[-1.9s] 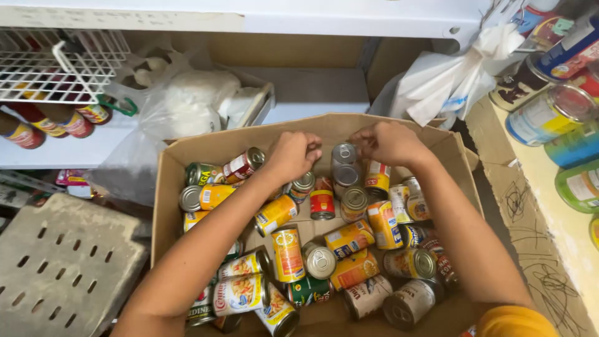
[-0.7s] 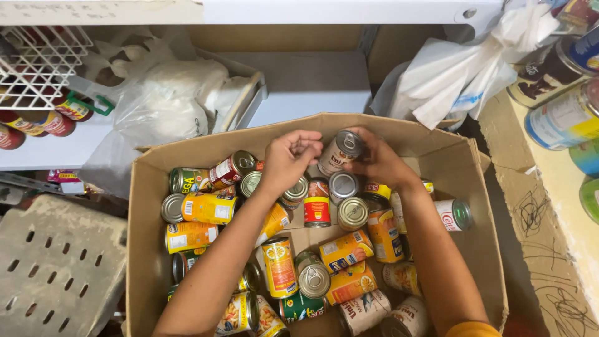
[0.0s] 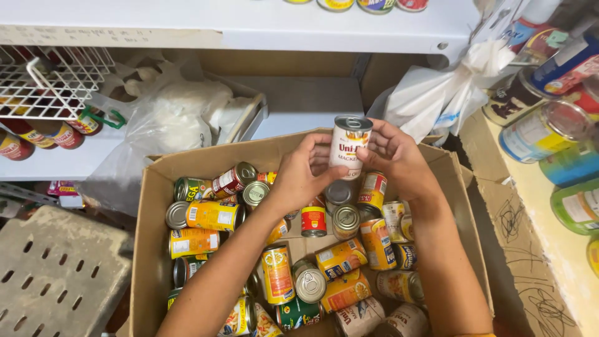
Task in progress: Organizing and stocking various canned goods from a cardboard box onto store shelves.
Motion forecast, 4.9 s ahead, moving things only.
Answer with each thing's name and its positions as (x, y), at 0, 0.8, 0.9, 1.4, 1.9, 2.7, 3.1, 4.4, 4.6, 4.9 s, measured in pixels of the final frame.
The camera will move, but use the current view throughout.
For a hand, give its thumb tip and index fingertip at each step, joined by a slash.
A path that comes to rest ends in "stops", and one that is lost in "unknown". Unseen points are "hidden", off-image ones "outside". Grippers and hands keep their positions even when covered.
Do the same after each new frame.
white Uni-Pak mackerel can: (350, 147) outside outside outside outside outside outside outside stops
left hand: (347, 173)/(336, 142) (383, 15)/outside outside outside outside outside outside (337, 18)/outside (336, 34)/outside (289, 146)/(296, 106)
right hand: (358, 158)/(357, 126) (388, 16)/outside outside outside outside (364, 5)/outside (361, 2)/outside (351, 27)/outside (354, 47)/outside (332, 158)/(324, 116)

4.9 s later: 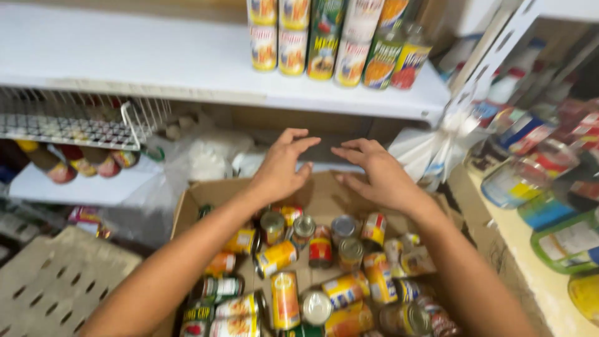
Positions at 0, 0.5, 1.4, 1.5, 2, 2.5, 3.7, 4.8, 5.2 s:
555 tuna afritada can: (301, 231) (301, 231) (297, 224) (299, 225) (300, 207) (347, 192) (418, 23) (414, 15) (416, 13)
left hand: (307, 166)/(315, 136) (287, 254)/(289, 241) (289, 249)/(289, 231) (290, 252)/(290, 235) (302, 235)/(300, 225) (341, 218)/(336, 180) (395, 83)/(405, 37) (397, 107)/(402, 49) (389, 109)/(402, 51)
right hand: (342, 176)/(337, 143) (315, 276)/(297, 247) (299, 237)/(288, 212) (301, 239)/(292, 215) (307, 216)/(318, 202) (347, 213)/(350, 190) (408, 42)/(437, 11) (405, 53)/(432, 11) (406, 53)/(434, 13)

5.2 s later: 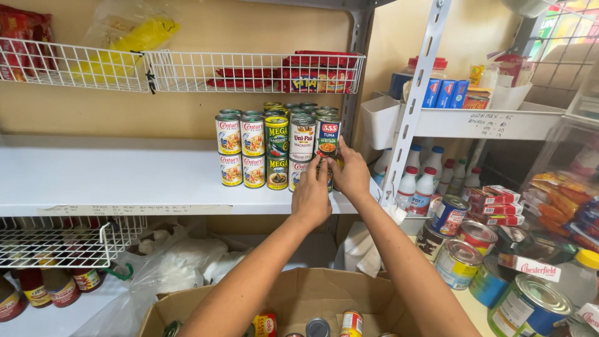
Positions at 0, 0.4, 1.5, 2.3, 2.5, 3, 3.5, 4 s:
yellow Argentina meat loaf can: outside outside outside outside outside outside outside (291, 312)
Young's Town sardines can: outside outside outside outside outside outside outside (258, 318)
left hand: (324, 201)/(324, 160) (323, 206)/(321, 162) outside outside outside outside outside outside/(267, 318)
right hand: (329, 161)/(341, 135) (328, 163)/(340, 138) outside outside outside outside outside (313, 328)/(310, 320)

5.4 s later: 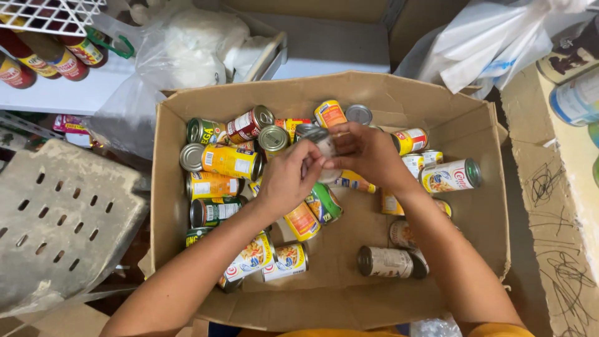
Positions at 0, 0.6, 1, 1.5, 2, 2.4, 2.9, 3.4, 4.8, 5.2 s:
yellow Argentina meat loaf can: (331, 117) (334, 134) (333, 141) (331, 147) (332, 135) (330, 95) outside outside outside outside
white Uni-Pak mackerel can: (323, 154) (324, 173) (308, 164) (319, 181) stops
left hand: (325, 161)/(315, 158) (323, 170)/(314, 166) (319, 155)/(314, 136) (325, 170)/(319, 140) (328, 159)/(328, 138) (331, 132)/(329, 108) outside outside outside outside
right hand: (330, 162)/(330, 140) (342, 137)/(349, 124) (362, 143)/(341, 146) (349, 157)/(335, 156) (345, 152)/(331, 145) (337, 120)/(327, 106) outside outside outside outside

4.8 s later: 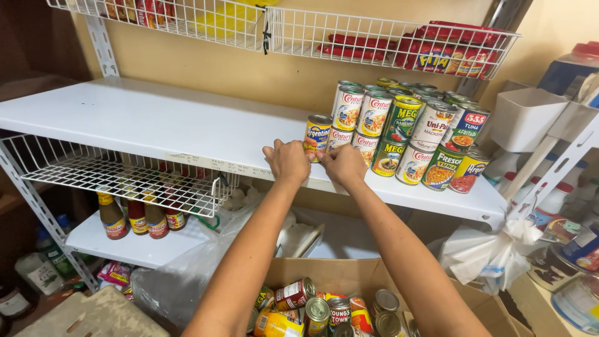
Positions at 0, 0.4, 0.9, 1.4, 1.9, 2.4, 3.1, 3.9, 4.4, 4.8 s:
white Century tuna can: (388, 326) (388, 326) (388, 326) (388, 326) (396, 292) (410, 289) (398, 293) (401, 286) (409, 245) (404, 182)
left hand: (313, 158)/(301, 157) (314, 157)/(301, 156) (322, 169)/(318, 147) (363, 284)/(367, 274) (376, 307)/(373, 286) (378, 309)/(373, 300) (394, 313)/(375, 319) (391, 298)/(383, 278) (385, 257)/(379, 242) (373, 190)/(367, 176)
right hand: (317, 154)/(328, 162) (317, 154)/(326, 160) (333, 176)/(338, 175) (394, 268)/(396, 265) (385, 317)/(380, 288) (399, 305)/(405, 278) (407, 305)/(407, 300) (396, 305)/(392, 294) (391, 265)/(390, 248) (377, 193)/(389, 168)

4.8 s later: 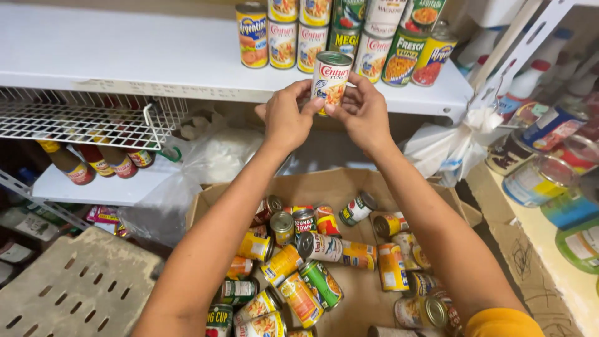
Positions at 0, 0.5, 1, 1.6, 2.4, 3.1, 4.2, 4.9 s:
white Century tuna can: (330, 82) (318, 68) (309, 64) (307, 65) (309, 66) (310, 59) (308, 59) (310, 71)
left hand: (320, 102)/(313, 86) (311, 87)/(302, 72) (303, 80)/(295, 71) (300, 82)/(294, 72) (303, 81)/(295, 76) (301, 80)/(292, 69) (306, 78)/(291, 82) (313, 177)/(312, 166)
right hand: (326, 106)/(340, 74) (318, 90)/(333, 62) (312, 84)/(322, 76) (308, 87)/(321, 76) (309, 88)/(325, 79) (310, 82)/(325, 80) (310, 77)/(324, 81) (349, 185)/(348, 184)

